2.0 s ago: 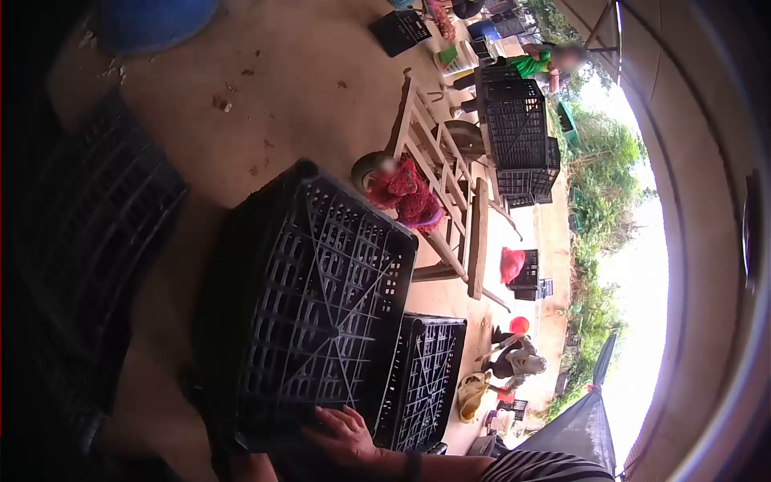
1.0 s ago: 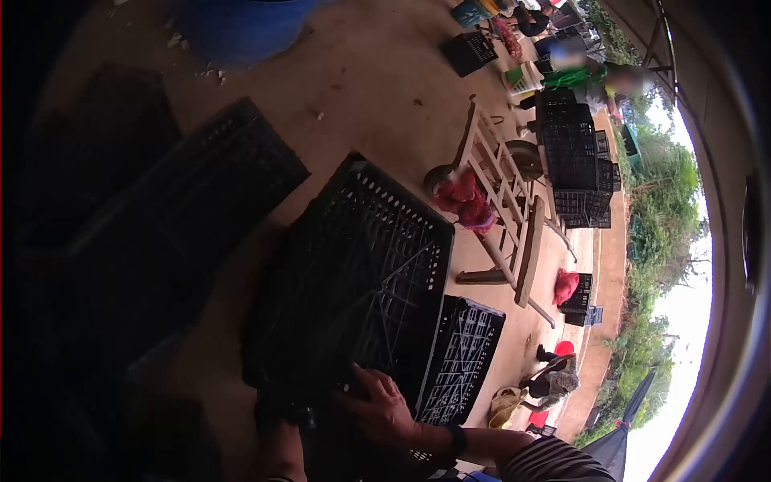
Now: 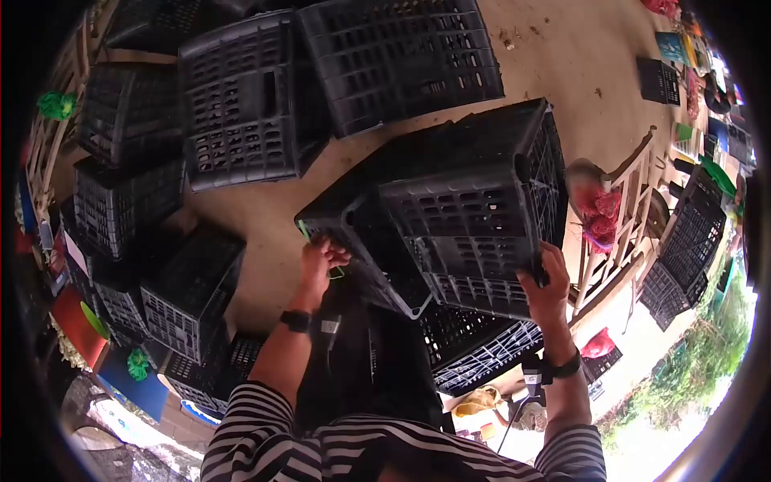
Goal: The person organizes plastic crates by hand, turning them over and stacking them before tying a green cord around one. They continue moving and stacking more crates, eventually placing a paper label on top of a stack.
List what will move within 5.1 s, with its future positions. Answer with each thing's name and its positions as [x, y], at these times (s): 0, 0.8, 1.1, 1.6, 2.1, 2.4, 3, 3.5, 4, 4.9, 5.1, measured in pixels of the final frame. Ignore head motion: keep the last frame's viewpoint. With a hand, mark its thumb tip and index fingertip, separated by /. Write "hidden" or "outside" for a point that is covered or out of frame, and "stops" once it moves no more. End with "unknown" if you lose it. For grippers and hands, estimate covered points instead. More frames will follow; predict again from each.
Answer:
black plastic crate: [478, 211] [558, 249] [528, 235] [522, 243] [652, 456] hidden hidden hidden hidden hidden hidden
black plastic crate: [365, 235] [400, 249] [396, 243] [388, 254] [391, 344] [461, 362] [662, 166] hidden hidden hidden hidden
thin green cord: [323, 255] [358, 306] [356, 272] [352, 310] [338, 439] outside hidden hidden hidden hidden hidden
left hand: [317, 236]/[323, 237] [343, 259]/[363, 261] [373, 251]/[360, 231] [364, 301]/[364, 272] [372, 441]/[371, 405] outside/[452, 468] unknown
right hand: [523, 276]/[532, 251] [563, 324]/[580, 300] [568, 279]/[580, 250] [568, 318]/[578, 290] [639, 460]/[665, 432] unknown

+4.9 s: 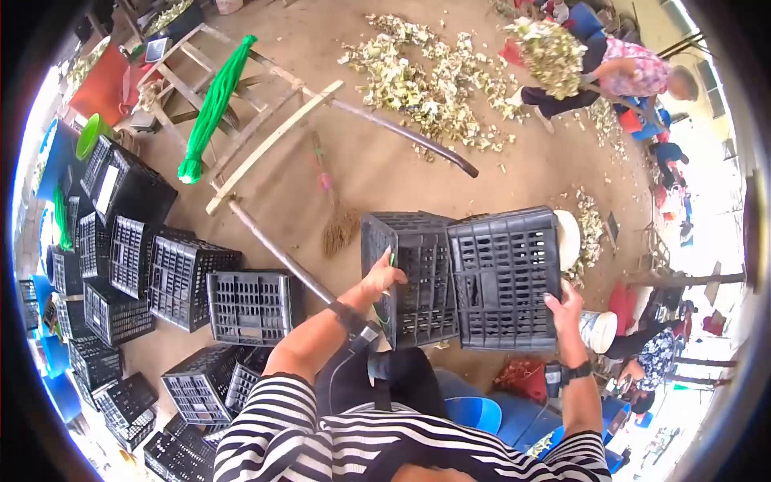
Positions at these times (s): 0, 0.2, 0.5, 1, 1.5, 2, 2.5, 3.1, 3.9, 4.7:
black plastic crate: [506, 280] [478, 249] [459, 233] [473, 237] [490, 245] [493, 262] [493, 262] hidden hidden hidden
black plastic crate: [412, 280] [392, 274] [380, 275] [394, 259] [404, 256] [404, 256] [404, 256] hidden hidden hidden
thin green cord: [392, 268] [378, 274] [363, 277] [365, 277] [377, 333] [360, 412] [333, 467] outside outside outside
left hand: [405, 282]/[404, 253] [390, 269]/[378, 247] [374, 266]/[367, 250] [374, 288]/[372, 276] [373, 349]/[376, 341] [340, 408]/[339, 399] [300, 467]/[296, 458] outside outside outside
right hand: [548, 297]/[552, 279] [514, 264]/[515, 249] [493, 241]/[491, 229] [494, 242]/[495, 230] [500, 267]/[499, 260] [376, 398]/[360, 388] [348, 460]/[348, 460] outside unknown

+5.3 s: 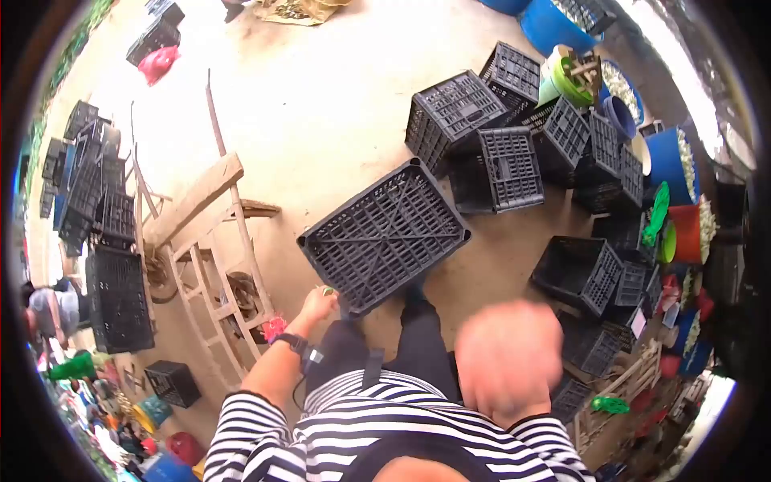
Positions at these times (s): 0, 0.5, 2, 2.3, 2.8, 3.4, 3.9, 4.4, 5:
black plastic crate: [383, 236] [379, 237] [394, 287] [529, 309] [518, 287] [523, 298] stops
black plastic crate: hidden hidden hidden [359, 250] [359, 250] [374, 248] [354, 225] [306, 218] [400, 269]
thin green cord: [328, 292] [383, 271] [212, 423] [357, 336] [402, 303] [403, 291] [343, 277] [234, 307] [278, 320]
left hand: [335, 298]/[337, 298] [390, 276]/[392, 275] [286, 446]/[302, 341] [517, 321]/[526, 284] [413, 314]/[409, 317] [381, 278]/[387, 284] [324, 242]/[328, 240] [180, 239]/[200, 221] [263, 299]/[265, 294]
right hand: [513, 368]/[503, 375] [455, 218]/[456, 209] [547, 412]/[534, 386] [602, 389]/[596, 376] [554, 293]/[547, 295] [515, 329]/[512, 325] [429, 325]/[421, 313] [389, 303]/[378, 292] [415, 283]/[410, 279]

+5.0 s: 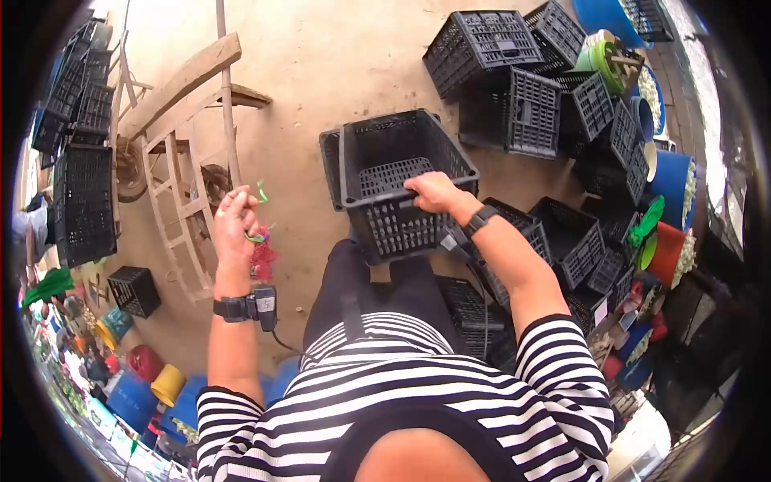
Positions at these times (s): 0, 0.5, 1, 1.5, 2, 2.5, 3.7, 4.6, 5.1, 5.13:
black plastic crate: [514, 241] [514, 241] [514, 241] [514, 241] [514, 241] [514, 241] [514, 241] [516, 256] [500, 260] [500, 260]
black plastic crate: [405, 181] [442, 206] [450, 211] [463, 218] [465, 202] [452, 203] [420, 182] [415, 178] stops
black plastic crate: [331, 169] [331, 169] [382, 150] [384, 150] [344, 144] [356, 138] [291, 151] [416, 163] hidden hidden
thin green cord: [257, 219] hidden hidden hidden hidden [347, 164] hidden [389, 200] [517, 241] [520, 249]
left hand: [242, 191]/[246, 185] [328, 199]/[329, 201] [332, 181]/[323, 183] [335, 177]/[334, 175] [292, 153]/[289, 151] [389, 158]/[380, 157] [237, 166]/[231, 158] [454, 199]/[454, 194] [584, 284]/[588, 284] [587, 286]/[592, 286]
right hand: [420, 200]/[415, 194] [492, 258]/[499, 254] [518, 252]/[514, 254] [533, 262]/[530, 260] [517, 248]/[514, 251] [496, 250]/[500, 253] [463, 196]/[464, 195] [544, 282]/[538, 288] [573, 300]/[582, 273] [572, 301]/[579, 275]

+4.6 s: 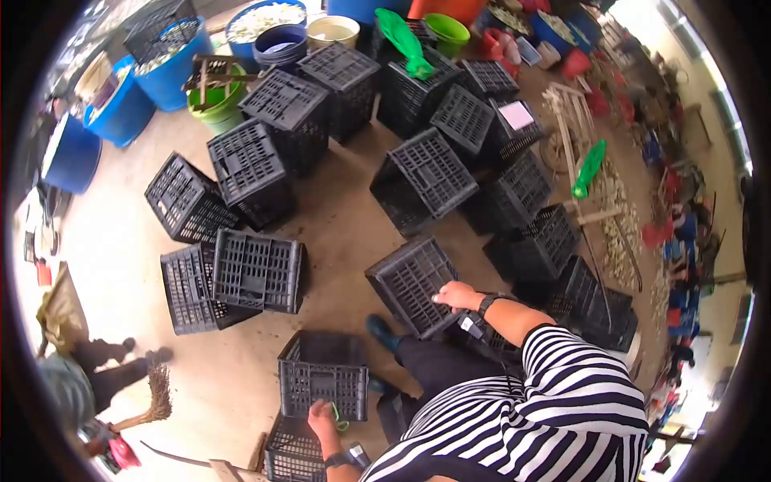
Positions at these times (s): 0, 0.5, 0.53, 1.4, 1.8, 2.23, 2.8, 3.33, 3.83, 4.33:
thin green cord: [337, 418] [383, 329] [393, 325] [421, 300] [411, 254] [394, 216] [448, 123] [506, 80] stops
left hand: [327, 410]/[325, 404] [410, 363]/[415, 349] [413, 363]/[417, 349] [506, 307]/[506, 301] [434, 224]/[435, 233] [440, 185]/[439, 198] [470, 95]/[468, 97] [494, 85]/[493, 88] [472, 110]/[474, 113] [506, 110]/[504, 105]
right hand: [437, 302]/[445, 304] [429, 374]/[402, 345] [430, 376]/[402, 351] [531, 267]/[523, 275] [496, 219]/[488, 220] [509, 235]/[503, 233] [456, 226]/[456, 229] [448, 214]/[444, 219] [466, 223]/[464, 229] [406, 201]/[403, 203]

